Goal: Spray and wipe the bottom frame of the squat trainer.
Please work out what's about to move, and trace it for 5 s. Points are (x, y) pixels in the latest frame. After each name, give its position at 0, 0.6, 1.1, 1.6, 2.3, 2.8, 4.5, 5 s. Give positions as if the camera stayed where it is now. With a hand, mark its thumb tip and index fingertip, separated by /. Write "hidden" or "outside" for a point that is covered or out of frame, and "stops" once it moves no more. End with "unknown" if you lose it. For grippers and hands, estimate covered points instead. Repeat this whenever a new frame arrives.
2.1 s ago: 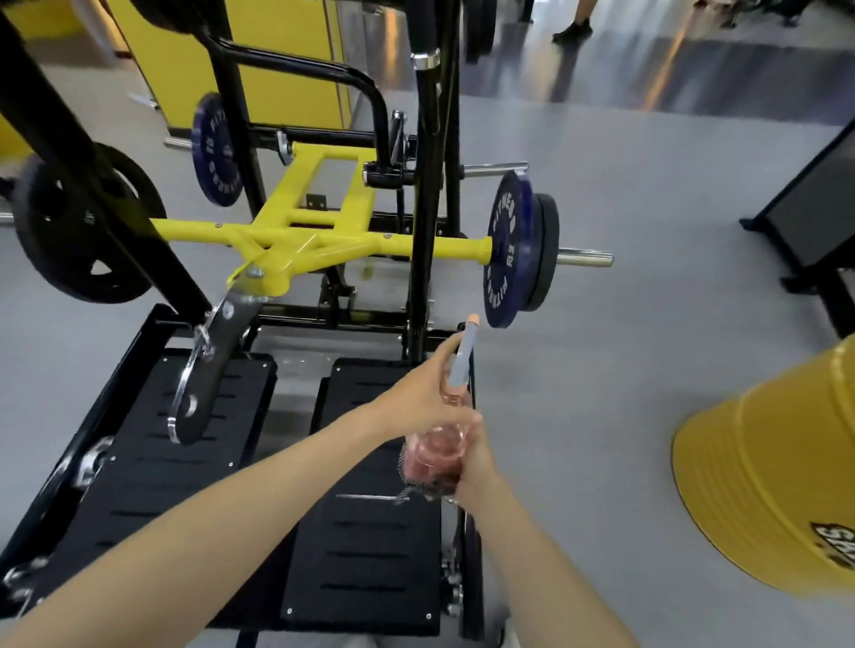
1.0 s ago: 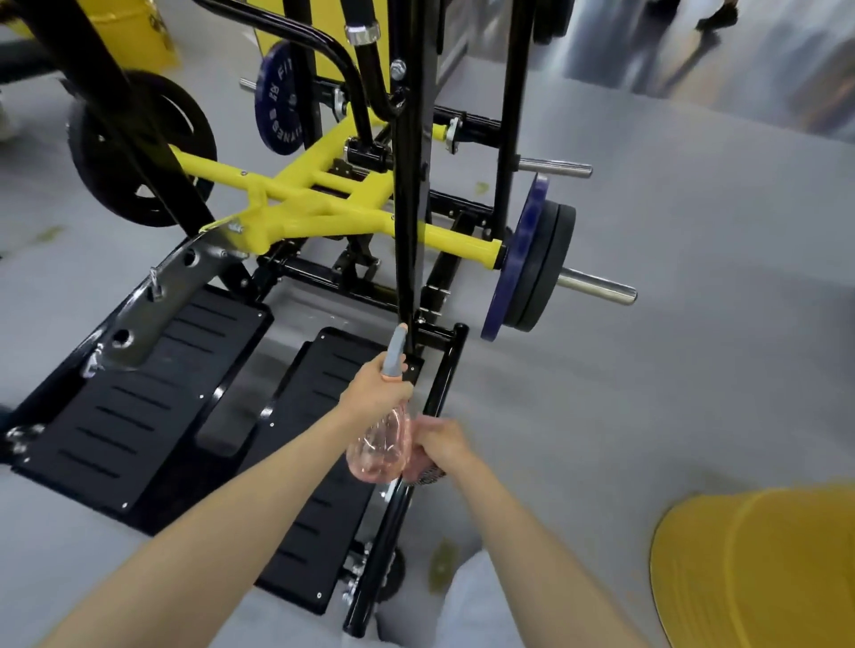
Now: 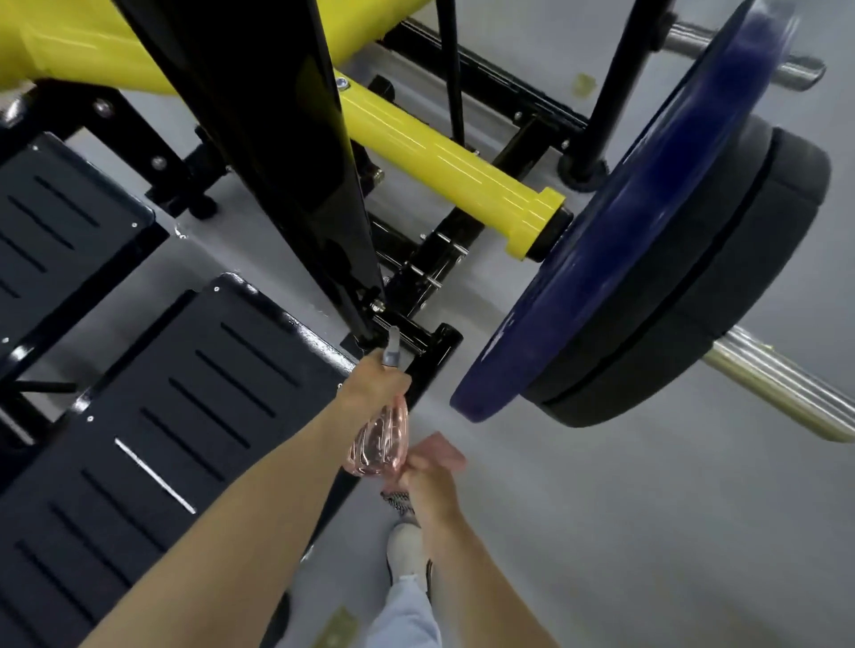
pink spray bottle: (381, 430) (387, 508) outside outside (11, 629) (27, 613) hidden hidden
pink cleaning cloth with dark trim: (425, 465) (431, 503) (316, 643) outside (228, 642) (253, 585) (389, 319) (387, 320)
left hand: (406, 384)/(399, 373) (411, 463)/(410, 455) outside outside (68, 596)/(28, 597) (241, 532)/(268, 555) (407, 336)/(427, 310) unknown
right hand: (400, 487)/(383, 479) (398, 516)/(401, 521) outside outside outside (247, 599)/(234, 606) (410, 370)/(428, 360) (415, 368)/(437, 357)

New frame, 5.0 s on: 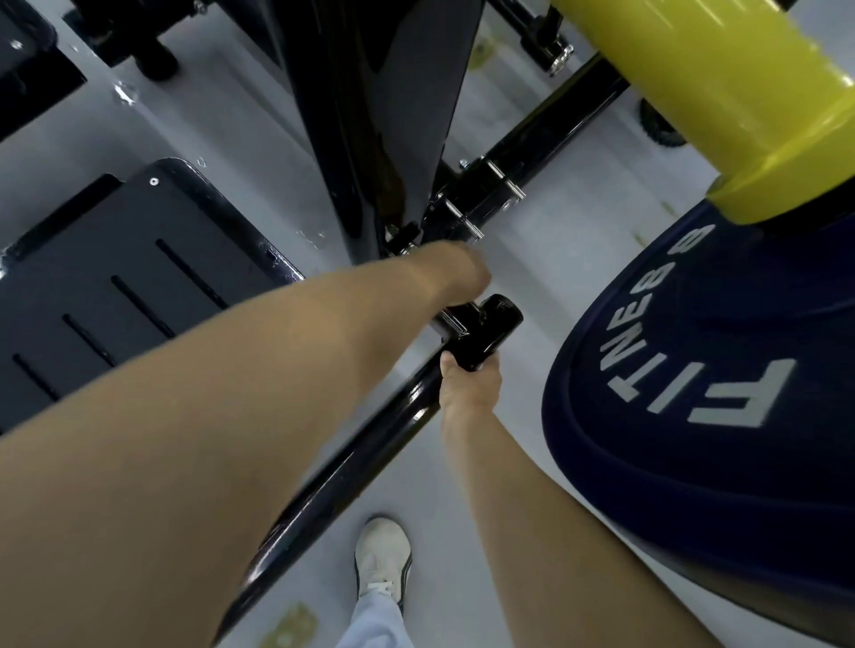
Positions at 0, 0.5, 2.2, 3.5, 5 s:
pink cleaning cloth with dark trim: (418, 277) (414, 276) hidden (433, 363) (210, 584)

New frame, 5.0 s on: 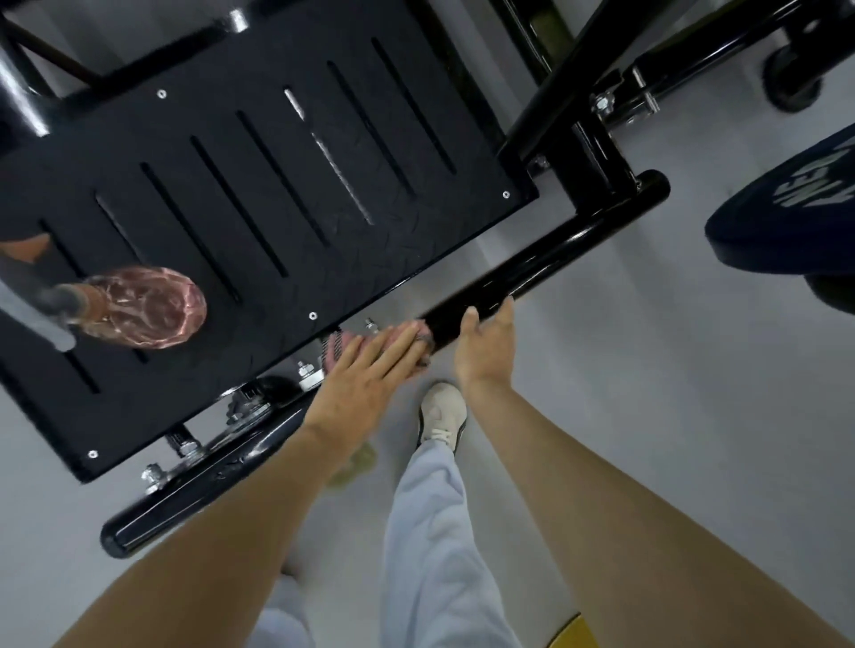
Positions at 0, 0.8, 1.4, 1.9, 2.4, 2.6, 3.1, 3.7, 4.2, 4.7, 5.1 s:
pink cleaning cloth with dark trim: (377, 345) (208, 453) (171, 484) (179, 482) (244, 457) (290, 428) (403, 356) (480, 300) (534, 270) (554, 260) (535, 273)
left hand: (376, 384)/(417, 331) (201, 499)/(257, 454) (159, 529)/(221, 488) (149, 551)/(166, 529) (207, 506)/(230, 500) unknown
right hand: (470, 305)/(499, 296) (316, 437)/(352, 428) (235, 505)/(241, 486) (257, 523)/(258, 480) (284, 487)/(281, 457) unknown

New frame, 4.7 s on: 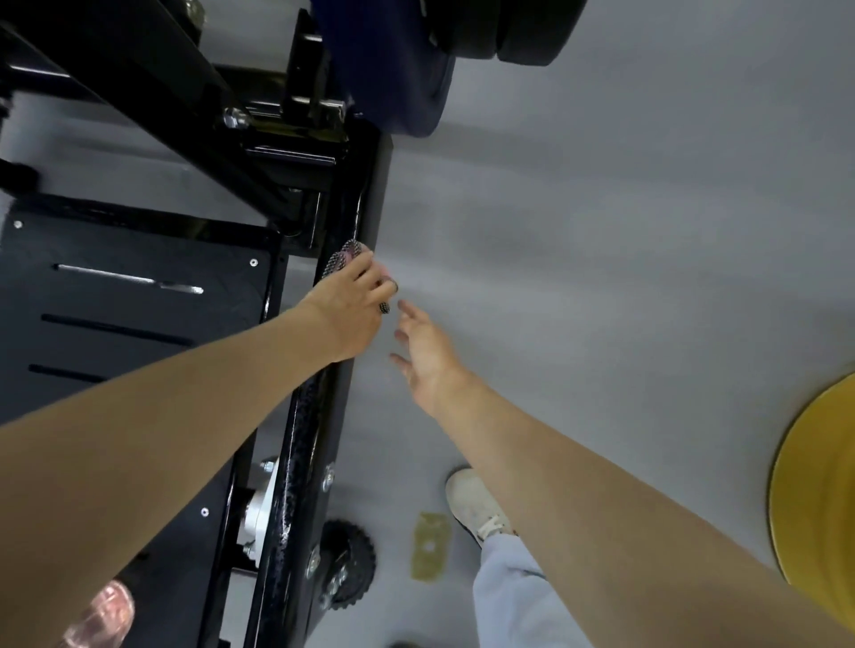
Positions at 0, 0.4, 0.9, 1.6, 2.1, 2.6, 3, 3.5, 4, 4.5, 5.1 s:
pink spray bottle: (100, 617) (100, 617) (100, 617) (100, 617) (100, 617) (100, 617) (100, 617) (100, 617) (100, 617) (77, 617) outside
pink cleaning cloth with dark trim: (350, 263) (353, 287) (383, 212) (365, 318) (344, 469) outside outside outside outside outside outside
left hand: (373, 320)/(371, 297) (321, 292)/(309, 250) (343, 274)/(321, 230) (335, 275)/(314, 225) (294, 529)/(265, 477) outside outside outside outside outside outside
right hand: (401, 319)/(396, 303) (355, 267)/(345, 253) (381, 181)/(353, 211) (361, 291)/(330, 304) (328, 489)/(306, 482) outside outside outside outside outside outside

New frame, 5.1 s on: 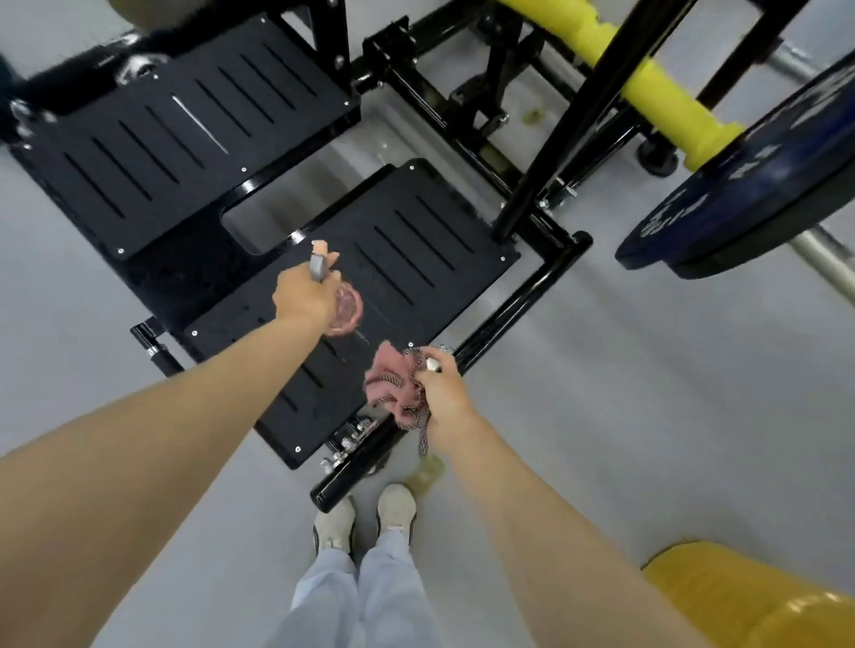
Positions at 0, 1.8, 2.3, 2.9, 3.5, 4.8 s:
pink spray bottle: (335, 299) outside outside outside outside outside
pink cleaning cloth with dark trim: (398, 383) hidden outside outside outside outside

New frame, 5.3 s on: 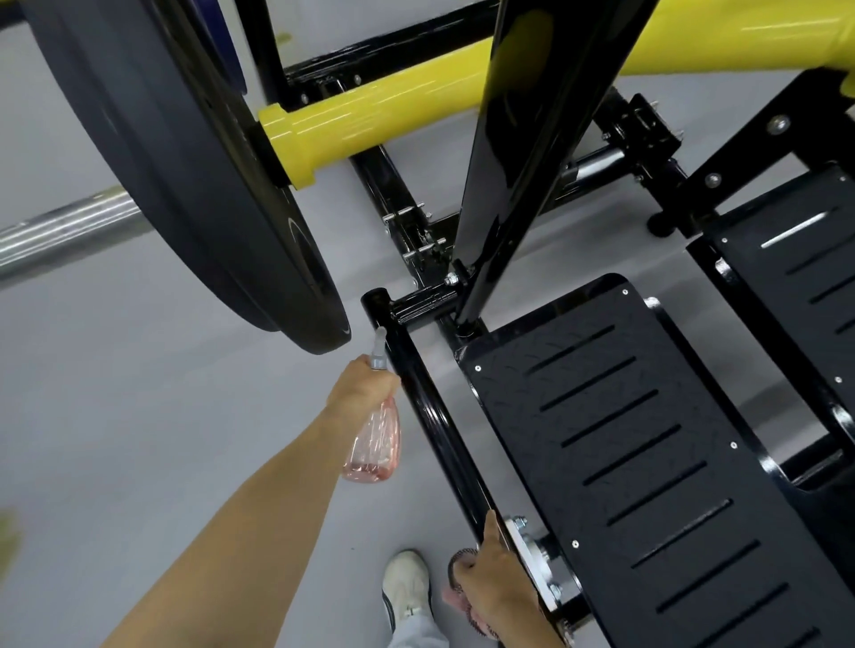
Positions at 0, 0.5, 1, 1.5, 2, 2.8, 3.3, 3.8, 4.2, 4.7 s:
pink spray bottle: (375, 430) (397, 632) outside outside outside outside stops
pink cleaning cloth with dark trim: (462, 591) outside outside outside outside outside outside outside outside (538, 594)
left hand: (393, 390)/(389, 377) (434, 581)/(435, 558) outside outside outside outside outside outside outside outside/(528, 598)
right hand: (464, 558)/(500, 503) outside/(547, 617) outside outside outside outside outside outside outside outside

